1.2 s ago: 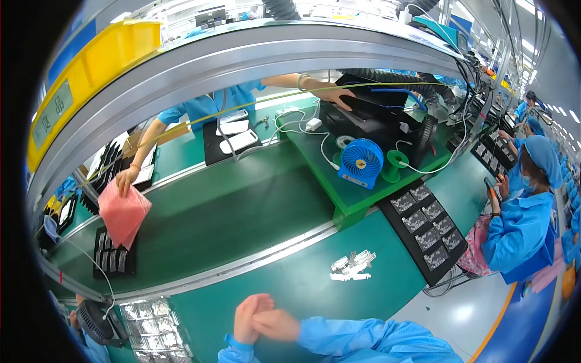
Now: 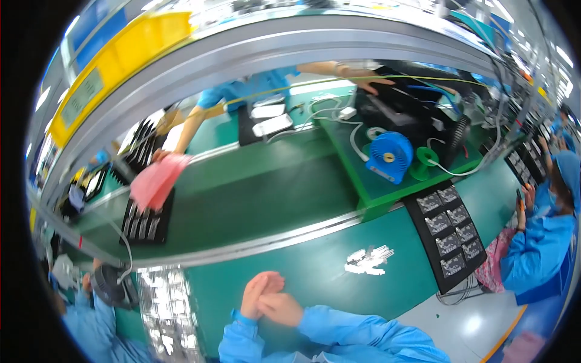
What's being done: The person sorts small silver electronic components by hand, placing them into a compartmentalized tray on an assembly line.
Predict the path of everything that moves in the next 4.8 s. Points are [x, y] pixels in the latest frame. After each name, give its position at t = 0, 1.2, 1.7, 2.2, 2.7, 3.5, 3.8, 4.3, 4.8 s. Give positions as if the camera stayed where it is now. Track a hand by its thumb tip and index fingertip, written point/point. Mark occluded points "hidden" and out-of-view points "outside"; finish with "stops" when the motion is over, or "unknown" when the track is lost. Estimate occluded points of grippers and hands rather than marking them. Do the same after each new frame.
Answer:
pink bubble wrap bags: [158, 181] [158, 181] [249, 231] [253, 226] [253, 257] outside outside outside outside
left hand: [265, 276]/[276, 275] [287, 279]/[287, 273] [266, 243]/[263, 237] [290, 234]/[281, 229] [234, 313]/[221, 301] outside outside outside [199, 354]/[195, 353]
right hand: [257, 306]/[263, 307] [298, 308]/[308, 315] [316, 304]/[327, 312] [311, 306]/[323, 312] [315, 300]/[328, 307] [325, 292]/[339, 301] [326, 291]/[339, 302] [316, 296]/[327, 307] [298, 301]/[309, 308]

